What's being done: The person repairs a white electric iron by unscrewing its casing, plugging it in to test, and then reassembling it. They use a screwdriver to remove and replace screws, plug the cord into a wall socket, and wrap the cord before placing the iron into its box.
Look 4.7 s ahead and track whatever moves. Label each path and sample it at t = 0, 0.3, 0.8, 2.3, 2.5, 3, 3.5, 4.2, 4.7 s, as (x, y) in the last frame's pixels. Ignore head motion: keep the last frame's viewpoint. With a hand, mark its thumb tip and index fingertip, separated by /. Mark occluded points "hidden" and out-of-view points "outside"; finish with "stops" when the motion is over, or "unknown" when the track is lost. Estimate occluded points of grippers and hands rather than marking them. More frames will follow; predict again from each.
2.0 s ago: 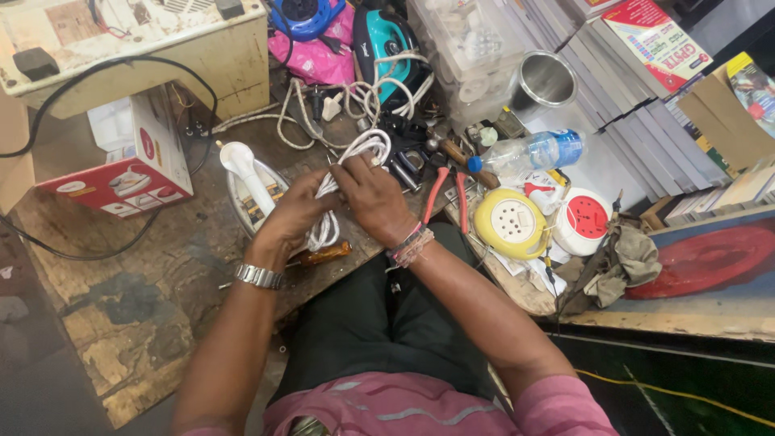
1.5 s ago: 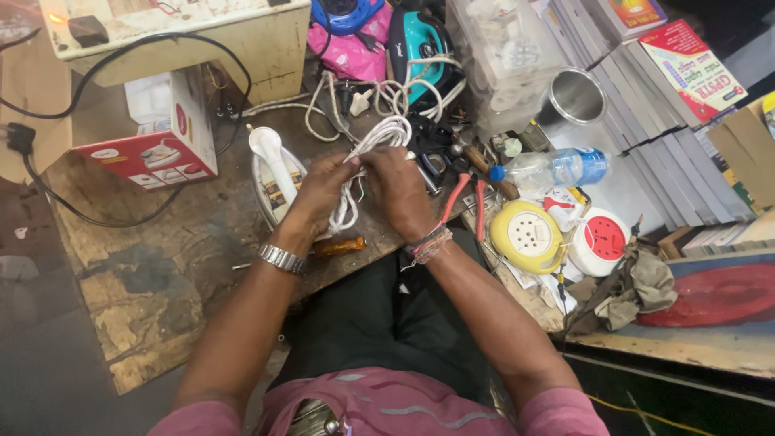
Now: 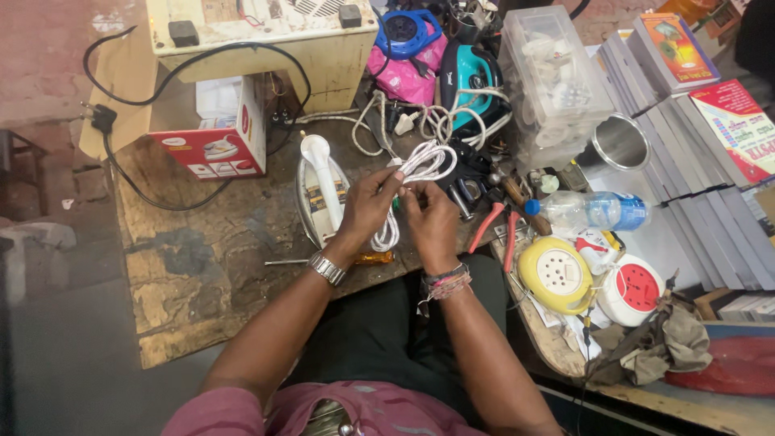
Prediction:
white electric iron: (322, 188) (322, 188) (322, 188) (322, 188) (322, 188) (322, 188) (322, 188) (325, 202) (362, 180)
bundled white iron cord: (408, 182) (405, 182) (401, 184) (405, 185) (407, 187) (406, 190) (440, 200) (319, 154) (395, 148)
left hand: (401, 176)/(401, 172) (397, 176)/(400, 171) (394, 175)/(398, 173) (398, 182)/(395, 172) (400, 183)/(398, 175) (404, 198)/(398, 178) (309, 172)/(297, 157) (279, 194)/(270, 187) (302, 153)/(349, 157)
right hand: (404, 188)/(409, 187) (401, 192)/(411, 196) (418, 197)/(422, 203) (411, 204)/(421, 193) (410, 204)/(417, 193) (425, 198)/(413, 203) (432, 198)/(448, 181) (314, 188)/(343, 137) (374, 176)/(392, 139)

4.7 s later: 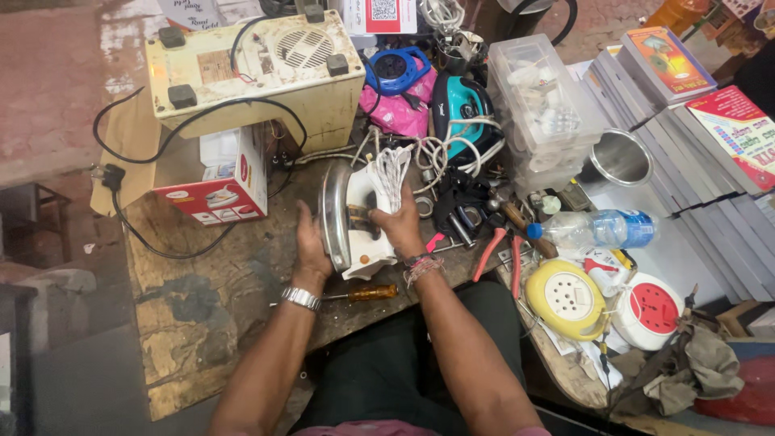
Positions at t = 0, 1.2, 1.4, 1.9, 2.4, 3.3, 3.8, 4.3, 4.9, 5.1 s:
white electric iron: (358, 220) (332, 261) (332, 252) (275, 280) (219, 291) (236, 301) (193, 323) stops
bundled white iron cord: (391, 184) (322, 192) (335, 214) (268, 260) (199, 282) (222, 283) (201, 301) stops
orange-handled screwdriver: (361, 293) (361, 293) (361, 293) (359, 297) (381, 280) (429, 240) (391, 230) stops
left hand: (298, 197)/(346, 195) (343, 193)/(340, 194) (343, 192)/(344, 189) (277, 255)/(283, 221) (206, 277)/(213, 258) (248, 250)/(202, 210) (349, 239)/(361, 207) outside unknown
right hand: (373, 212)/(388, 174) (306, 232)/(339, 176) (362, 271)/(370, 224) (394, 310)/(387, 284) (409, 299)/(401, 279) (435, 279)/(432, 258) (429, 281)/(425, 265) (433, 278)/(430, 264) (425, 275)/(423, 260) (427, 275)/(426, 261)

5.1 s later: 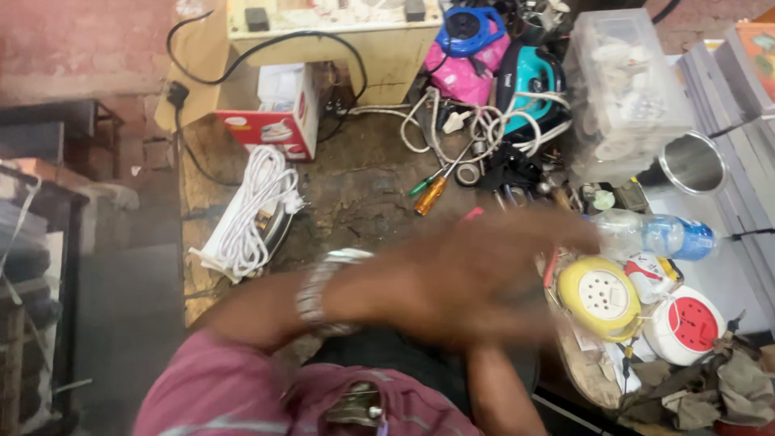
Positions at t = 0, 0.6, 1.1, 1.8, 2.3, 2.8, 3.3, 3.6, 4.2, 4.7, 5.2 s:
white electric iron: (252, 224) (294, 244) (340, 245) (353, 258) (352, 261) (386, 253) (413, 265) (429, 258) (483, 253) (451, 246) (372, 241)
bundled white iron cord: (257, 208) (295, 204) (342, 179) (427, 211) (429, 211) (453, 211) (480, 226) (501, 217) (560, 225) (524, 198) (402, 177)
red and white cardboard box: (266, 113) (266, 113) (266, 113) (266, 113) (266, 113) (266, 113) (270, 110) (274, 145) (312, 212) (314, 202) (297, 200)
white foam packing piece: (280, 85) (280, 85) (280, 85) (280, 85) (280, 85) (280, 85) (280, 85) (280, 85) (280, 85) (327, 160) (305, 158)
left hand: (537, 331)/(577, 260) (294, 208)/(293, 200) (306, 214)/(311, 219) (284, 203)/(348, 199) (281, 212)/(347, 209) (314, 234)/(367, 233) (270, 130)/(264, 108) (296, 184)/(304, 177) (318, 180)/(319, 172) (339, 209)/(349, 170) (351, 193)/(344, 152)
right hand: (457, 243)/(458, 229) (313, 257)/(320, 230) (327, 238)/(355, 197) (370, 260)/(391, 221) (372, 261)/(389, 226) (404, 253)/(421, 226) (424, 268)/(445, 237) (440, 266)/(465, 233) (499, 262)/(533, 237) (472, 269)/(507, 227) (388, 250)/(410, 199)

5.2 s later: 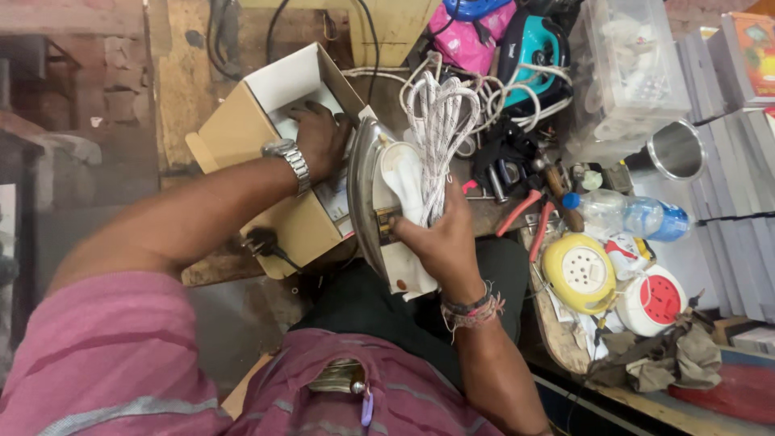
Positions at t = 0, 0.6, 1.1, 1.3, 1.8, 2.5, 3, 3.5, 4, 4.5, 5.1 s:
white electric iron: (390, 208) (407, 218) (405, 220) (405, 219) (406, 220) (405, 221) (406, 219) (403, 218) (404, 216) (395, 215) (364, 141)
bundled white iron cord: (438, 143) (450, 144) (445, 147) (447, 145) (445, 146) (442, 146) (444, 143) (449, 143) (444, 138) (417, 122) (362, 44)
red and white cardboard box: (291, 163) (308, 166) (307, 167) (307, 167) (307, 167) (307, 167) (307, 167) (307, 167) (308, 153) (310, 155) (336, 159)
white foam packing piece: (303, 119) (337, 110) (334, 137) (328, 129) (335, 110) (352, 133) (356, 148) (344, 144) (309, 73) (308, 72) (323, 61)
left hand: (346, 160)/(341, 116) (299, 87)/(309, 70) (312, 119)/(329, 107) (321, 116)/(337, 98) (318, 127)/(342, 80) (334, 149)/(324, 126) (333, 158)/(324, 133) (336, 157)/(322, 133) (295, 86)/(277, 50) (309, 87)/(296, 38) (306, 83)/(311, 55)
right hand: (395, 219)/(417, 168) (408, 217)/(430, 172) (407, 219)/(428, 168) (408, 220)/(429, 169) (410, 220)/(429, 165) (409, 219)/(430, 167) (411, 217)/(430, 165) (410, 217)/(431, 169) (410, 215)/(431, 164) (399, 206)/(410, 150) (357, 125)/(367, 79)

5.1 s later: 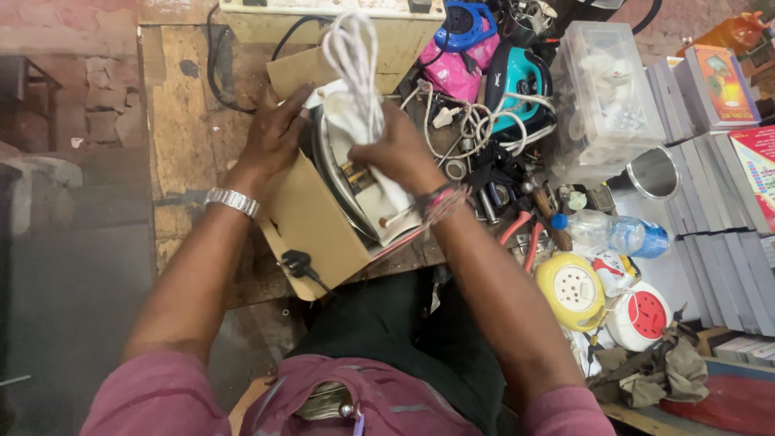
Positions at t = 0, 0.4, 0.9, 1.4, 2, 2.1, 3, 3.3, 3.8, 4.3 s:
white electric iron: (361, 170) (350, 170) (354, 183) (355, 190) (363, 194) (363, 193) (368, 204) (366, 202) (360, 203) (356, 199)
bundled white iron cord: (358, 79) (356, 135) (364, 156) (366, 158) (363, 137) (364, 137) (375, 151) (375, 149) (381, 163) (391, 169)
red and white cardboard box: (333, 188) (345, 186) (348, 198) (344, 203) (341, 205) (341, 204) (342, 213) stops
white foam packing piece: (322, 97) (321, 107) (334, 115) (329, 122) (323, 125) stops
left hand: (303, 114)/(307, 87) (297, 115)/(309, 101) (306, 128)/(317, 109) (315, 138)/(321, 110) (313, 136)/(324, 111) (315, 136)/(324, 110) (314, 149)/(300, 130) (298, 112)/(288, 106) (285, 113)/(275, 104) (315, 159)/(294, 133)
right hand: (354, 155)/(362, 110) (359, 196)/(381, 150) (358, 210)/(385, 163) (364, 210)/(389, 157) (370, 194)/(389, 134) (370, 194)/(391, 137) (373, 204)/(397, 148) (376, 205)/(398, 147) (378, 211)/(403, 158) (375, 210)/(408, 169)

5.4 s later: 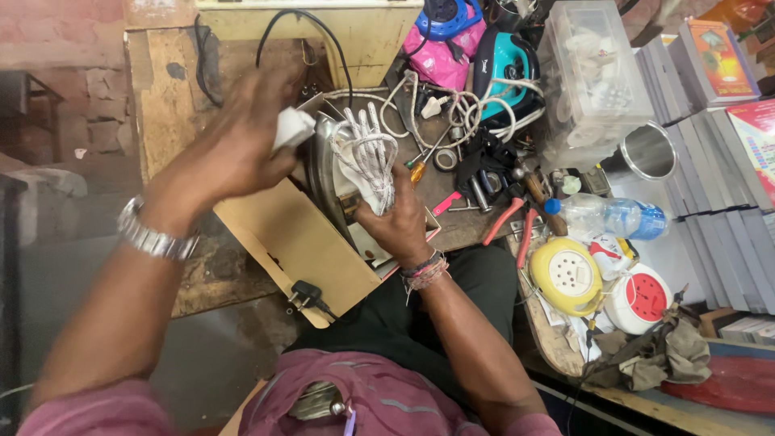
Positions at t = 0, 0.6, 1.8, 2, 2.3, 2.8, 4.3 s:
white electric iron: (343, 191) (346, 191) (340, 191) (340, 192) (354, 192) (350, 194) (356, 222)
bundled white iron cord: (366, 157) (365, 156) (362, 157) (358, 148) (371, 145) (370, 156) (350, 162)
red and white cardboard box: (325, 212) (325, 212) (325, 212) (318, 210) (324, 208) (322, 218) (326, 234)
white foam packing piece: (293, 128) (271, 173) (318, 104) (320, 108) (324, 96) (326, 100) hidden
left hand: (289, 142)/(290, 73) (253, 199)/(249, 145) (287, 102)/(299, 83) (306, 92)/(320, 83) (310, 115)/(314, 68) (302, 98)/(319, 70) (325, 135)/(331, 85)

